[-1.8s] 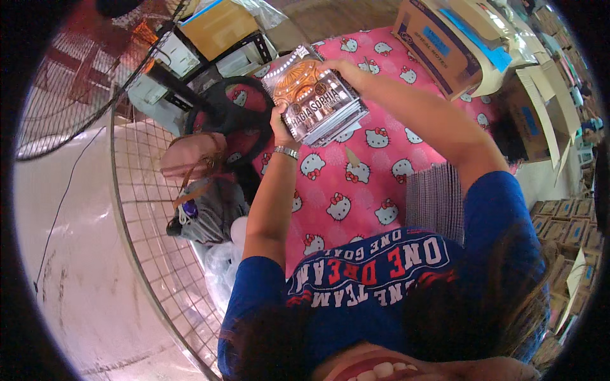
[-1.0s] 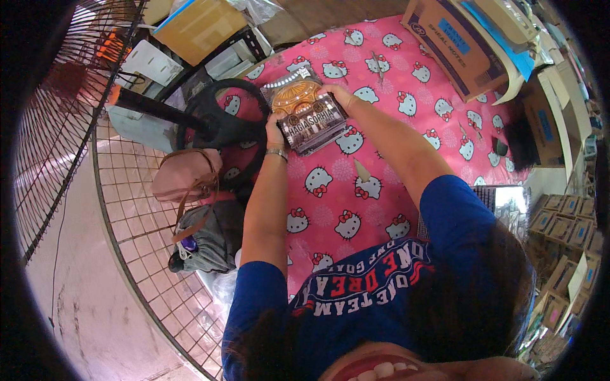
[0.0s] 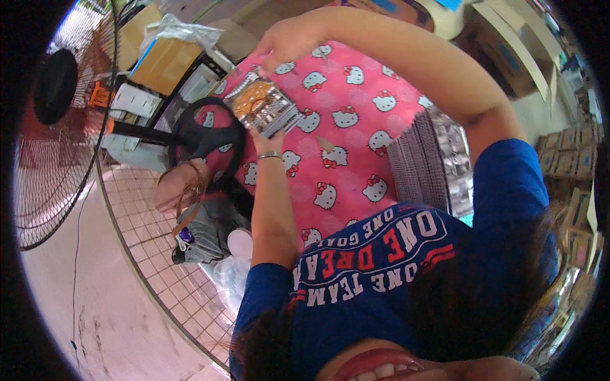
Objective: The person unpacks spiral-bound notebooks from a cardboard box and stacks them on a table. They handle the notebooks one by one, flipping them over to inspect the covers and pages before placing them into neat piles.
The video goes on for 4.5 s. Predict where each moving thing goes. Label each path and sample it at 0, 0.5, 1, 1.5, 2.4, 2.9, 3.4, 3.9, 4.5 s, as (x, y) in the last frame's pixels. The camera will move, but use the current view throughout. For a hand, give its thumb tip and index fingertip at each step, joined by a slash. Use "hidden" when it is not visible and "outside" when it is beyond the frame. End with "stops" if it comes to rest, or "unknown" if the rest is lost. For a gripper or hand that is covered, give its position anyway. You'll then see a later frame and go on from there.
stack of Arc de Triomphe spiral notebooks: (442, 160) (442, 160) (442, 160) (479, 152) (473, 152) (440, 151) (346, 181) (321, 227) (300, 248)
left hand: (251, 123)/(264, 115) (222, 96)/(216, 98) (250, 72)/(239, 88) (290, 81)/(287, 77) (438, 122)/(443, 126) (407, 135)/(412, 122) (329, 181)/(346, 158) (277, 253)/(292, 224) (271, 308)/(282, 281)
right hand: (269, 73)/(269, 63) (501, 136)/(489, 88) (529, 145)/(518, 137) (496, 129)/(482, 134) (492, 122)/(466, 124) (474, 119)/(460, 121) (415, 162)/(392, 134) (372, 215)/(359, 148) (353, 210)/(319, 234)

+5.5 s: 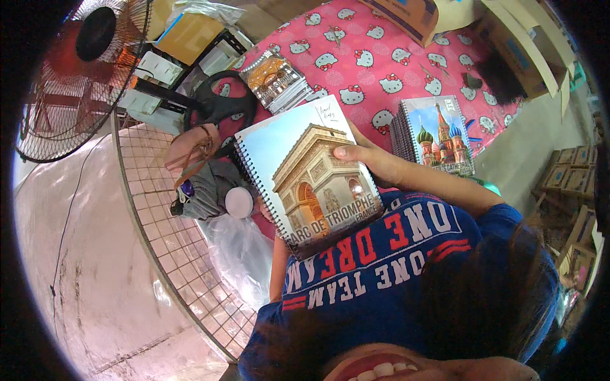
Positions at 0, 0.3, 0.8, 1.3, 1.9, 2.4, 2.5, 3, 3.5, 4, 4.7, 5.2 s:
stack of Arc de Triomphe spiral notebooks: (308, 176) (304, 171) (318, 101) (320, 45) (317, 56) (323, 64) stops
St. Basil's Cathedral spiral notebook: (437, 136) (437, 136) (437, 136) (437, 136) (437, 136) (437, 136) (437, 136) (431, 121) (345, 105) (300, 37) (310, 49) (310, 49)
left hand: (257, 182)/(284, 163) (249, 186)/(279, 170) (290, 103)/(303, 97) (298, 43)/(303, 44) (270, 84)/(249, 78) (331, 95)/(325, 86) (386, 130)/(380, 112) (397, 140)/(391, 121) (331, 116)/(338, 113) (291, 46)/(292, 44) (332, 100)/(336, 99) (411, 131)/(412, 135)
right hand: (336, 152)/(326, 115) (316, 162)/(327, 117) (319, 79)/(316, 72) (323, 28)/(318, 40) (310, 44)/(313, 41) (458, 84)/(461, 79) (465, 123)/(470, 119) (452, 123)/(459, 109) (380, 111)/(373, 96) (335, 43)/(329, 32) (362, 41)/(363, 40) (457, 128)/(442, 128)

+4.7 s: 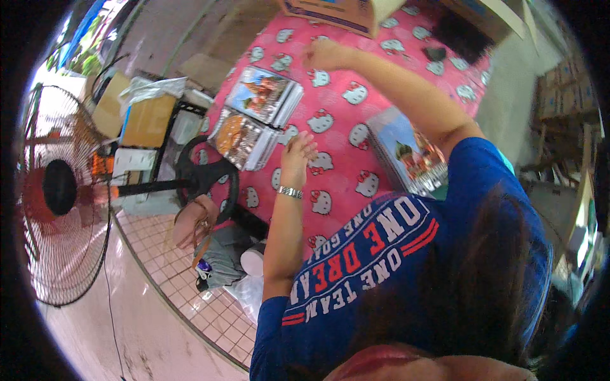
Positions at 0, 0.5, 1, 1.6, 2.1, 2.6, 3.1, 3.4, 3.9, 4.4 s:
St. Basil's Cathedral spiral notebook: (259, 94) (259, 94) (259, 94) (259, 94) (259, 94) (259, 94) (259, 94) (259, 89) (235, 70) (261, 95)
St. Basil's Cathedral spiral notebook: (408, 150) (421, 145) (425, 146) (391, 152) (321, 175) (332, 177) hidden hidden hidden hidden
St. Basil's Cathedral spiral notebook: hidden hidden hidden (440, 140) (440, 112) (442, 110) (420, 140) (424, 137) (423, 142) (431, 151)
left hand: (303, 136)/(308, 131) (393, 141)/(396, 141) (387, 143)/(390, 143) (362, 146)/(361, 139) (297, 182)/(299, 174) (305, 183)/(307, 177) (359, 118)/(336, 101) (282, 117)/(263, 101) (212, 72)/(205, 71) (405, 168)/(407, 148)
right hand: (310, 61)/(312, 58) (441, 116)/(426, 119) (443, 117)/(429, 122) (443, 121)/(443, 111) (452, 94)/(457, 88) (463, 92)/(459, 76) (424, 132)/(429, 98) (422, 144)/(427, 106) (421, 152)/(427, 113) (451, 139)/(443, 104)

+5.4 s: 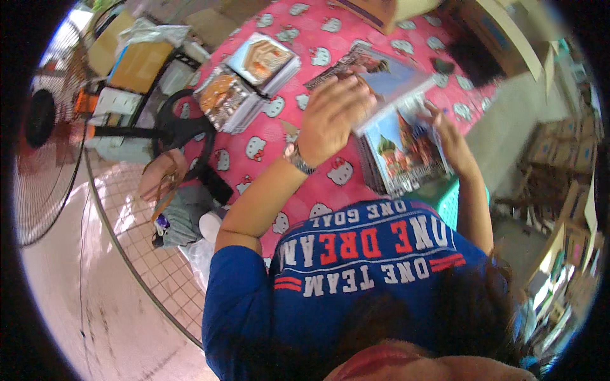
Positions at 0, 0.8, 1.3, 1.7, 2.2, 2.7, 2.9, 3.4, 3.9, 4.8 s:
stack of Hagia Sophia spiral notebooks: (228, 98) (228, 98) (228, 98) (231, 101) (223, 100) (228, 107) (226, 114) (257, 177) (267, 185) (269, 193)
St. Basil's Cathedral spiral notebook: (374, 82) (467, 90) (402, 122) stops
left hand: (354, 114)/(370, 102) (382, 163)/(361, 121) (210, 131)/(217, 133) (216, 106)/(224, 104) (203, 106)/(215, 105) (207, 113)/(217, 112) (205, 124)/(216, 119) (245, 197)/(251, 191) (256, 207)/(262, 198) (259, 210)/(268, 199)
right hand: (434, 122)/(422, 111) (480, 113)/(485, 92) (320, 76)/(319, 66) (276, 106)/(274, 107) (254, 108)/(256, 109) (255, 99)/(252, 116) (246, 116)/(247, 121) (272, 153)/(276, 171) (287, 157)/(290, 168) (302, 145)/(305, 139)

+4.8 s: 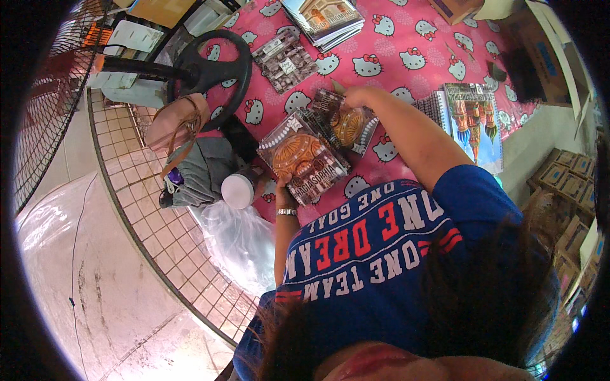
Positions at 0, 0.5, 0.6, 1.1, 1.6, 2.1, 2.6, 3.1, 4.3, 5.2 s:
stack of Hagia Sophia spiral notebooks: (301, 157) (323, 139) (325, 138) (329, 145) (325, 139) (328, 134) (332, 135) (315, 133) (315, 139) (332, 181)
Arc de Triomphe spiral notebook: (285, 60) (285, 60) (281, 60) (277, 52) (318, 11) (321, 15) stops
left hand: (288, 174)/(298, 163) (311, 159)/(314, 149) (316, 159)/(316, 147) (318, 164)/(316, 152) (316, 160)/(316, 146) (316, 153)/(319, 145) (318, 152)/(318, 142) (303, 148)/(312, 140) (309, 153)/(317, 141) (322, 203)/(302, 172)
right hand: (344, 111)/(346, 106) (337, 98)/(345, 91) (296, 70)/(304, 67) (263, 71)/(269, 69) (344, 4)/outside (363, 74)/(368, 73) (340, 91)/(333, 114) (316, 116)/(319, 116) (312, 124)/(310, 109) (360, 149)/(338, 140)

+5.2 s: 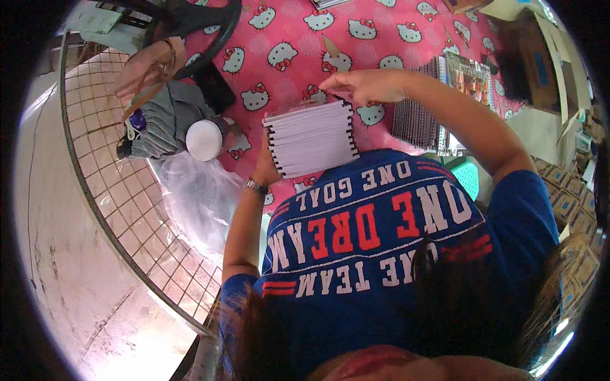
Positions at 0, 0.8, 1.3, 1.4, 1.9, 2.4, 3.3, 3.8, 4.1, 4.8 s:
stack of Hagia Sophia spiral notebooks: (311, 139) (310, 124) (310, 124) (309, 124) (311, 125) (311, 123) (292, 111) (281, 80) (281, 79) outside
left hand: (294, 165)/(276, 131) (295, 159)/(288, 125) (295, 159)/(290, 125) (294, 159)/(288, 125) (295, 159)/(282, 121) (291, 154)/(284, 123) (269, 130)/(272, 122) (266, 89)/(274, 84) (265, 83)/(272, 79) (236, 2)/(247, 1)
right hand: (349, 105)/(325, 94) (337, 81)/(325, 89) (357, 102)/(337, 87) (363, 111)/(338, 87) (373, 131)/(346, 77) (347, 152)/(350, 85) (313, 104)/(327, 65) (290, 59)/(290, 65) (295, 58)/(292, 65) outside

